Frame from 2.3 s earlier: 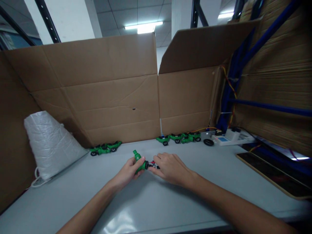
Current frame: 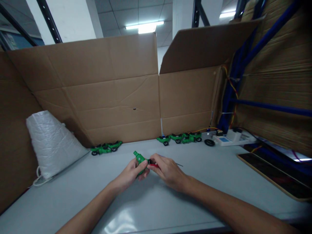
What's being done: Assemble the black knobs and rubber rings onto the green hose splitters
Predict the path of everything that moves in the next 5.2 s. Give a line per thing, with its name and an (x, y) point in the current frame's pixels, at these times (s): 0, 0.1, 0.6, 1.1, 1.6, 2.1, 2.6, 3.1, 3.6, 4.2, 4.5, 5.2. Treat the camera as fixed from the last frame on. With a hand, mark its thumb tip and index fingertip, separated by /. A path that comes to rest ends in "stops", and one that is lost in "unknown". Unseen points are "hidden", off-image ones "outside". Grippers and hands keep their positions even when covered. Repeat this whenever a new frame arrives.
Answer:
green hose splitter: (141, 162) (141, 162) (141, 161) (141, 161) (140, 162) (140, 162) (136, 158) (135, 160) (140, 162) (139, 163) (138, 161) (139, 158)
red-handled screwdriver: (156, 166) (153, 167) (155, 168) (155, 168) (156, 168) (156, 168) (157, 164) (154, 169) (151, 157) (149, 162) (148, 161) hidden
black threaded collar: (149, 162) (148, 163) (148, 163) (148, 162) (148, 163) (149, 162) (151, 161) (153, 179) stops
left hand: (148, 161)/(146, 170) (146, 160)/(145, 170) (146, 159)/(145, 165) (146, 158)/(145, 166) (145, 159)/(147, 164) (146, 159)/(146, 162) (142, 153)/(141, 160) (138, 152)/(138, 159) (141, 156)/(144, 164) (138, 153)/(142, 165) (139, 154)/(142, 161) (145, 157)/(144, 160)
right hand: (149, 165)/(150, 165) (150, 167)/(149, 165) (149, 169)/(147, 161) (149, 168)/(147, 160) (149, 168)/(148, 160) (149, 166)/(149, 159) (152, 165)/(151, 161) (149, 175)/(153, 171) (152, 160)/(154, 164) (151, 164)/(153, 167) (152, 163)/(154, 166) (156, 161)/(154, 163)

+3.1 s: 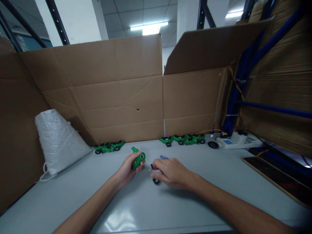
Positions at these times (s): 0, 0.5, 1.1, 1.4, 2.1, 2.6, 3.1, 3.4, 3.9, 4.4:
red-handled screwdriver: (156, 169) (154, 158) (152, 162) (151, 161) hidden hidden (152, 158) (154, 159) (156, 158) (158, 158)
left hand: (141, 152)/(141, 159) (144, 155)/(147, 163) (142, 152)/(145, 165) (143, 154)/(145, 161) (149, 157)/(147, 160) (146, 153)/(146, 159) (147, 155)/(148, 156) (150, 160)/(146, 157) (151, 158)/(147, 158) (150, 158)/(145, 155)
right hand: (151, 175)/(156, 171) (155, 160)/(157, 164) (155, 164)/(156, 167) (155, 163)/(157, 167) (159, 162)/(157, 163) (158, 159)/(158, 162) (157, 162)/(155, 164) (155, 160)/(156, 165) (153, 159)/(154, 167) (156, 159)/(158, 167)

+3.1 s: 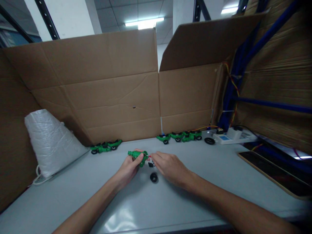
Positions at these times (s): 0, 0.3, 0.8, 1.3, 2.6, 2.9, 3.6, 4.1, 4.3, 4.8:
green hose splitter: (138, 157) (139, 157) (140, 157) (138, 154) (137, 157) (138, 159) (140, 165) (139, 164) (139, 163) (140, 167)
red-handled screwdriver: (150, 157) (151, 157) (153, 157) (155, 157) (163, 150) (163, 151) (163, 151) (164, 153) (166, 150) (170, 150)
left hand: (144, 154)/(145, 155) (147, 159)/(143, 156) (148, 157)/(144, 157) (147, 157)/(143, 154) (142, 157)/(140, 158) (143, 159)/(141, 158) (143, 158)/(140, 157) (147, 169)/(140, 161) (144, 169)/(143, 159) (142, 172)/(144, 165)
right hand: (155, 160)/(153, 162) (153, 158)/(154, 164) (151, 158)/(152, 166) (154, 158)/(156, 165) (160, 151)/(167, 154) (160, 151)/(167, 154) (161, 151)/(168, 155) (163, 153)/(168, 155) (166, 151)/(168, 153) (171, 150)/(171, 151)

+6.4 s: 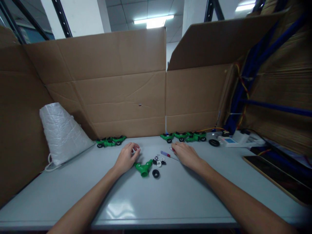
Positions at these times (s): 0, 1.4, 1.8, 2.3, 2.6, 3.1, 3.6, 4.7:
left hand: (139, 150)/(139, 151) (139, 150)/(139, 151) (132, 150)/(131, 151) (132, 150)/(131, 152) (132, 150)/(131, 152) (132, 150)/(131, 152) (132, 150)/(131, 152) (133, 158)/(139, 158)
right hand: (176, 150)/(174, 152) (157, 166)/(155, 163) (157, 164)/(156, 163) (164, 151)/(163, 153) (165, 149)/(164, 152) (161, 151)/(161, 154) (157, 163)/(153, 153) (156, 154)/(154, 155)

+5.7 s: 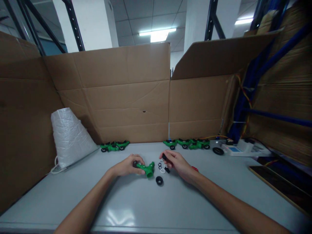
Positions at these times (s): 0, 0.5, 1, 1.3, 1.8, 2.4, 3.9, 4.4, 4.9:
green hose splitter: (147, 170) (146, 161) (145, 160) (145, 160) (145, 160) (146, 160) (154, 158) stops
left hand: (146, 174)/(145, 168) (146, 160)/(143, 161) (145, 155)/(143, 160) (146, 154)/(143, 161) (145, 153)/(143, 161) (146, 153)/(144, 160) (154, 154)/(155, 155) (156, 156)/(155, 155) (155, 154)/(156, 153)
right hand: (164, 151)/(160, 159) (163, 151)/(160, 158) (161, 153)/(160, 161) (160, 155)/(160, 162) (160, 154)/(158, 158) (158, 159)/(158, 155) (160, 156)/(158, 153) (160, 157)/(159, 154) (162, 154)/(160, 154)

